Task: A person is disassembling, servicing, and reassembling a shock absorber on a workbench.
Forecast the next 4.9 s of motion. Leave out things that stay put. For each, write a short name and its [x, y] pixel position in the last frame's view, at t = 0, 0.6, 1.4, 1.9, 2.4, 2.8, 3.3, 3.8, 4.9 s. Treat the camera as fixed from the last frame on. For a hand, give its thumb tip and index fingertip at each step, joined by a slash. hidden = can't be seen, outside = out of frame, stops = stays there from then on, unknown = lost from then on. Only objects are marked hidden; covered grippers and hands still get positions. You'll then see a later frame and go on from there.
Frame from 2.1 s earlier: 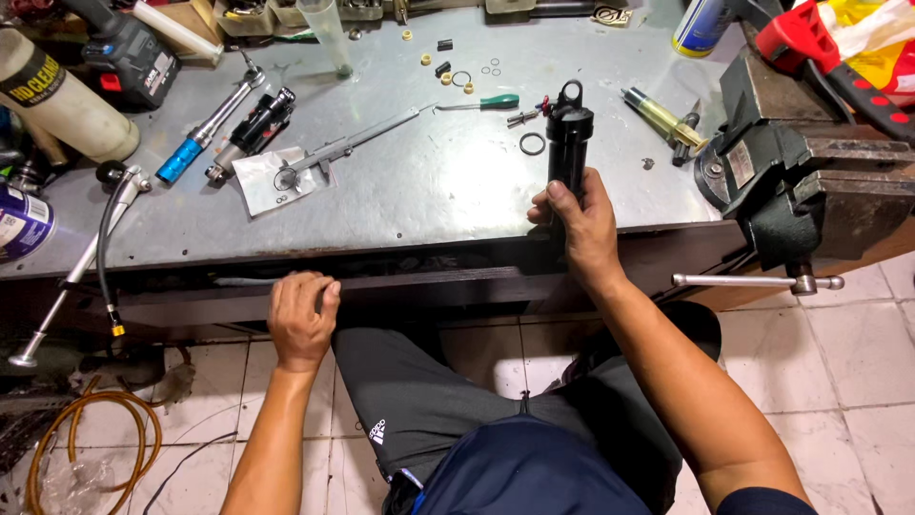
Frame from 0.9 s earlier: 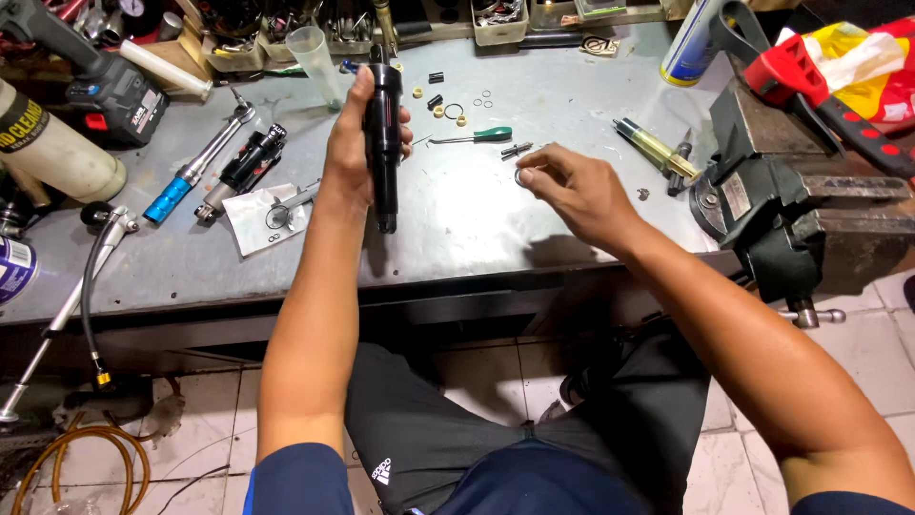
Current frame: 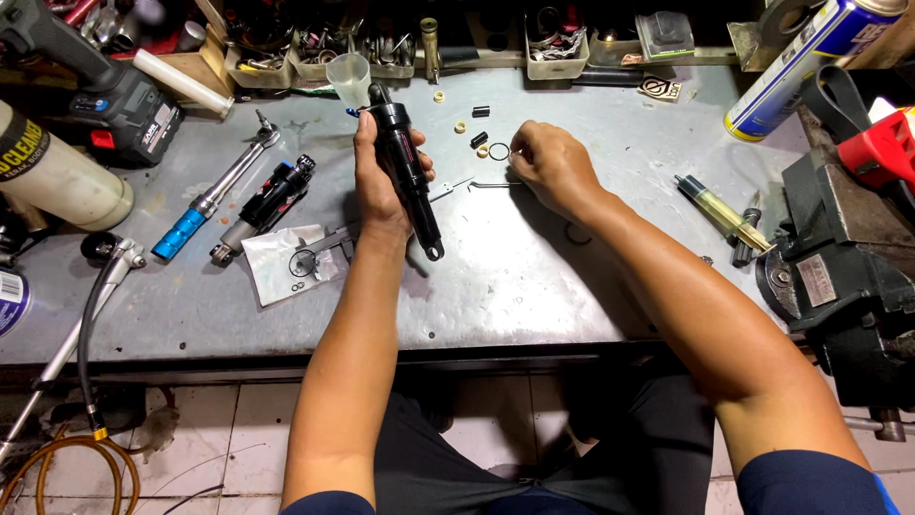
black shock absorber: [406, 172] [434, 182] [464, 201] [488, 257] [535, 270] [530, 270] [534, 278] [523, 285] [516, 302]
small brass bushing: [439, 97] [439, 97] [518, 95] [581, 205] [587, 258] [562, 265] [561, 271] [554, 283] [549, 303]
left hand: [364, 114]/[406, 127] [413, 119]/[432, 134] [471, 141]/[480, 157] [532, 210]/[531, 193] [566, 282]/[534, 246] [558, 284]/[527, 253] [563, 292]/[535, 261] [551, 302]/[531, 265] [553, 313]/[538, 277]
right hand: [512, 159]/[517, 149] [493, 129]/[498, 123] [518, 95]/[521, 91] [583, 206]/[580, 196] [582, 259]/[588, 248] [563, 268]/[574, 262] [561, 274]/[567, 269] [550, 282]/[546, 261] [551, 299]/[547, 288]

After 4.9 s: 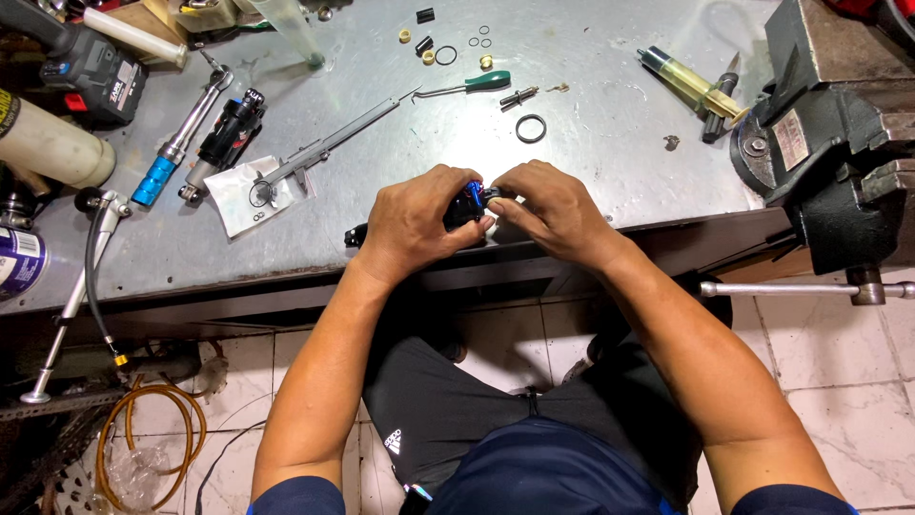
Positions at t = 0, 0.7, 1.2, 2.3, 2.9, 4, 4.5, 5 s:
black shock absorber: [457, 209] [448, 220] [448, 230] [400, 157] [448, 224] [402, 165] stops
small brass bushing: [490, 206] [478, 219] hidden [423, 145] hidden [389, 79] [392, 88] [402, 83]
small brass bushing: [405, 34] [405, 34] [405, 34] [405, 34] [405, 34] [405, 34] [424, 52] [450, 76]
left hand: [495, 216]/[478, 181] [483, 229]/[469, 182] [484, 237]/[469, 198] [427, 159]/[400, 113] [502, 179]/[496, 160] [377, 84]/[404, 90] [372, 92]/[406, 103] [409, 102]/[421, 92]
right hand: [491, 201]/[490, 192] [477, 219]/[482, 203] [478, 233]/[492, 225] [502, 161]/[498, 169] [504, 171]/[505, 162] [464, 88]/[464, 89] [411, 29]/[419, 40] [452, 78]/[459, 68]

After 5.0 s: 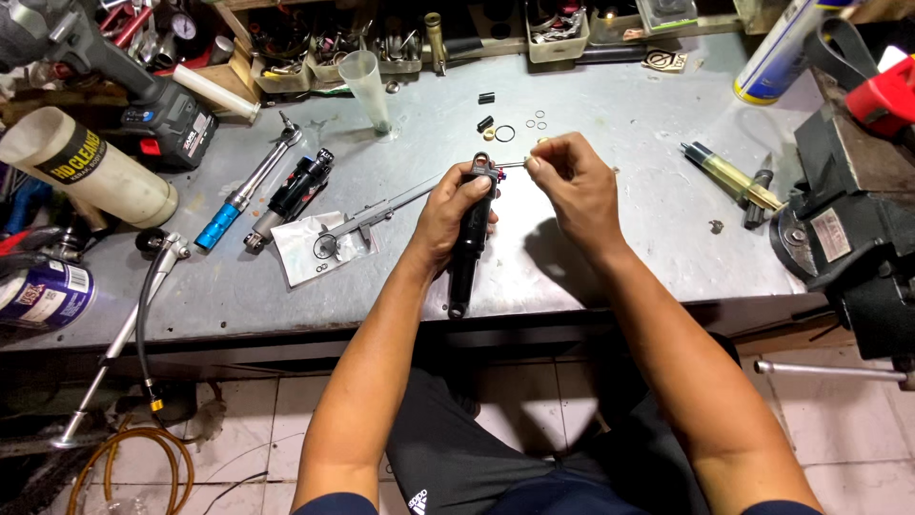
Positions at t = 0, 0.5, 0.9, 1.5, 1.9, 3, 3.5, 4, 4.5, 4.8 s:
black shock absorber: [470, 233] [542, 255] [548, 263] [500, 270] [493, 274] stops
small brass bushing: [480, 160] hidden hidden hidden hidden hidden [549, 259] hidden hidden hidden
small brass bushing: [529, 159] [578, 249] [567, 253] [565, 259] [556, 269] [553, 271] [552, 272] [551, 272] [552, 276] [548, 286]
left hand: [488, 179]/[492, 168] [566, 266]/[546, 243] [577, 266]/[549, 252] [557, 264]/[543, 243] [550, 272]/[537, 249] [553, 278]/[542, 253] [552, 276]/[537, 251] [550, 277]/[537, 256] [547, 279]/[537, 254] [543, 290]/[540, 259]
right hand: [530, 160]/[535, 152] [577, 247]/[586, 244] [569, 254]/[575, 250] [565, 260]/[563, 241] [553, 271]/[553, 249] [557, 276]/[562, 271] [552, 275]/[553, 254] [550, 273]/[553, 259] [547, 275]/[553, 256] [540, 284]/[556, 267]

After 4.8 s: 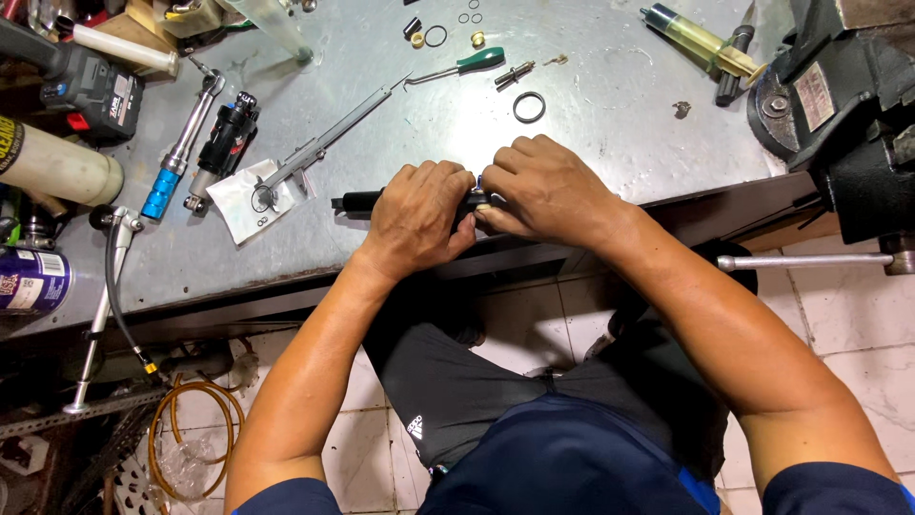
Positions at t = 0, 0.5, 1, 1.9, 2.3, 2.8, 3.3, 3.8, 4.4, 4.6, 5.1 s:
black shock absorber: [417, 203] [421, 202] [470, 186] [817, 113] [828, 123] [839, 118] [842, 116] [843, 121] [839, 121] stops
small brass bushing: hidden hidden [495, 156] [898, 97] hidden hidden hidden hidden hidden hidden hidden
small brass bushing: [482, 209] [489, 195] [497, 179] [888, 120] [890, 133] [904, 125] [905, 122] [903, 127] stops
bench vise with steel handle: [815, 260] [815, 260] [815, 260] [800, 264] [811, 273] [796, 270] [802, 266] outside [791, 267] outside [848, 264]
left hand: [479, 213]/[474, 180] [478, 219]/[477, 186] [484, 213]/[489, 154] [835, 169]/[857, 74] [841, 176]/[867, 88] [853, 175]/[855, 90] stops
right hand: [474, 208]/[495, 186] [472, 214]/[499, 200] [531, 256]/[527, 224] [731, 295]/[717, 251] [745, 317]/[749, 253] [775, 308]/[790, 279] [746, 309]/[749, 271] outside [733, 292]/[707, 276] [895, 271]/[883, 205] [895, 282]/[895, 248]

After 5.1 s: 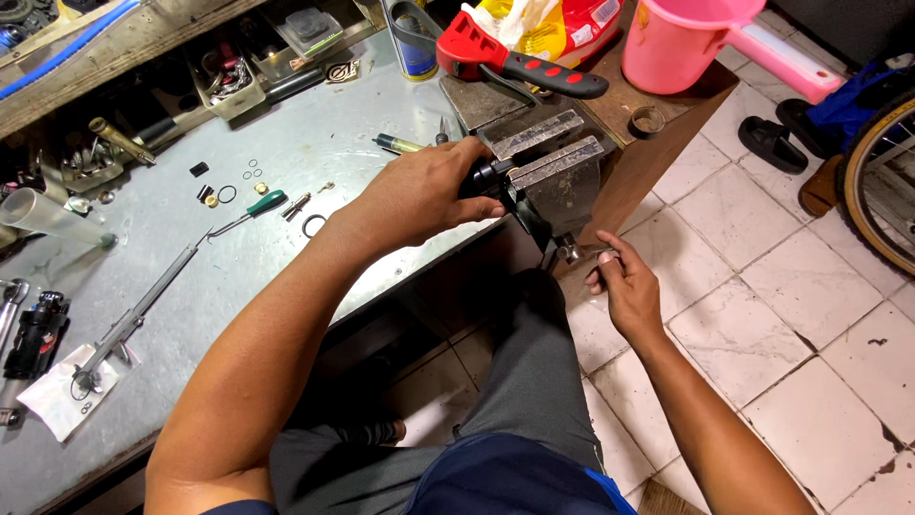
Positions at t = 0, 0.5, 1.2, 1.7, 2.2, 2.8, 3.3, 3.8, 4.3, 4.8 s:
black shock absorber: [480, 179] [480, 176] [433, 301] [491, 264] [453, 188] [482, 183] stops
small brass bushing: hidden hidden [488, 254] [522, 227] [479, 158] hidden hidden hidden hidden hidden
small brass bushing: [512, 173] [507, 209] [499, 267] [531, 241] [484, 169] hidden hidden hidden hidden hidden
bench vise with steel handle: [583, 253] [616, 218] hidden hidden [549, 269] [617, 216] [589, 248] [582, 222] [590, 250] [609, 235]
left hand: [501, 207]/[487, 158] [499, 207]/[483, 158] [445, 241]/[493, 260] [515, 307]/[513, 212] [481, 210]/[468, 153] [499, 204]/[488, 168] [498, 204]/[487, 168] [498, 204]/[488, 168] [496, 206]/[481, 162] [500, 206]/[485, 168]
right hand: [605, 256]/[598, 233] [644, 183]/[639, 173] [486, 276]/[468, 239] [529, 244]/[524, 228] [516, 309]/[508, 281] [629, 201]/[628, 183] [620, 243]/[613, 230] [585, 247]/[568, 206] [592, 261]/[598, 234] [616, 223]/[613, 213]

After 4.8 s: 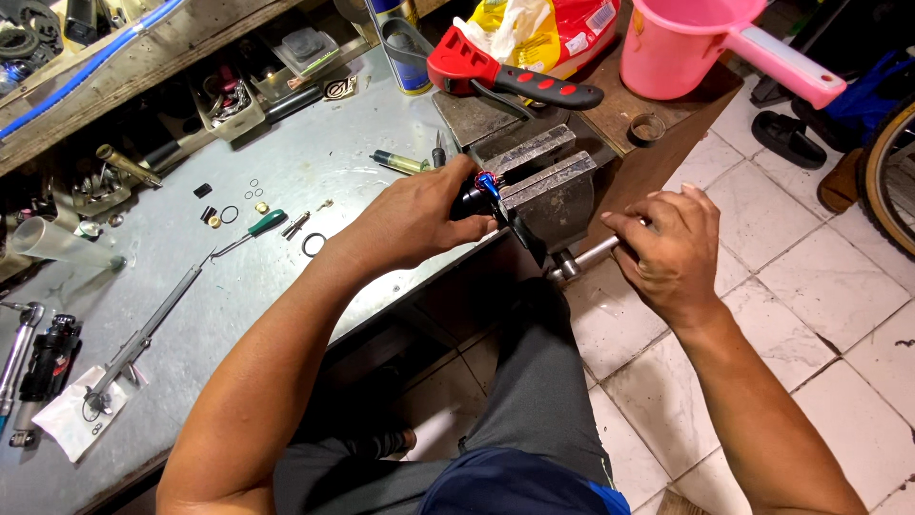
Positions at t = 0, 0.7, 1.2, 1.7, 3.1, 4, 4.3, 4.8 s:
black shock absorber: [473, 199] [471, 198] [474, 199] [477, 195] [473, 199] [473, 195] [472, 194] [337, 258]
bench vise with steel handle: [608, 246] [569, 273] [572, 268] [595, 252] [603, 246] [570, 259] [597, 250] [539, 280]
left hand: [491, 222]/[476, 183] [489, 220]/[474, 182] [494, 222]/[476, 183] [496, 222]/[479, 181] [492, 221]/[475, 184] [495, 218]/[477, 179] [494, 218]/[477, 178] [365, 222]/[362, 189]
right hand: [614, 233]/[610, 223] [556, 273]/[557, 279] [547, 270]/[548, 289] [590, 254]/[603, 251] [631, 210]/[630, 220] [544, 263]/[546, 267] [615, 258]/[616, 242] [410, 339]/[414, 327]

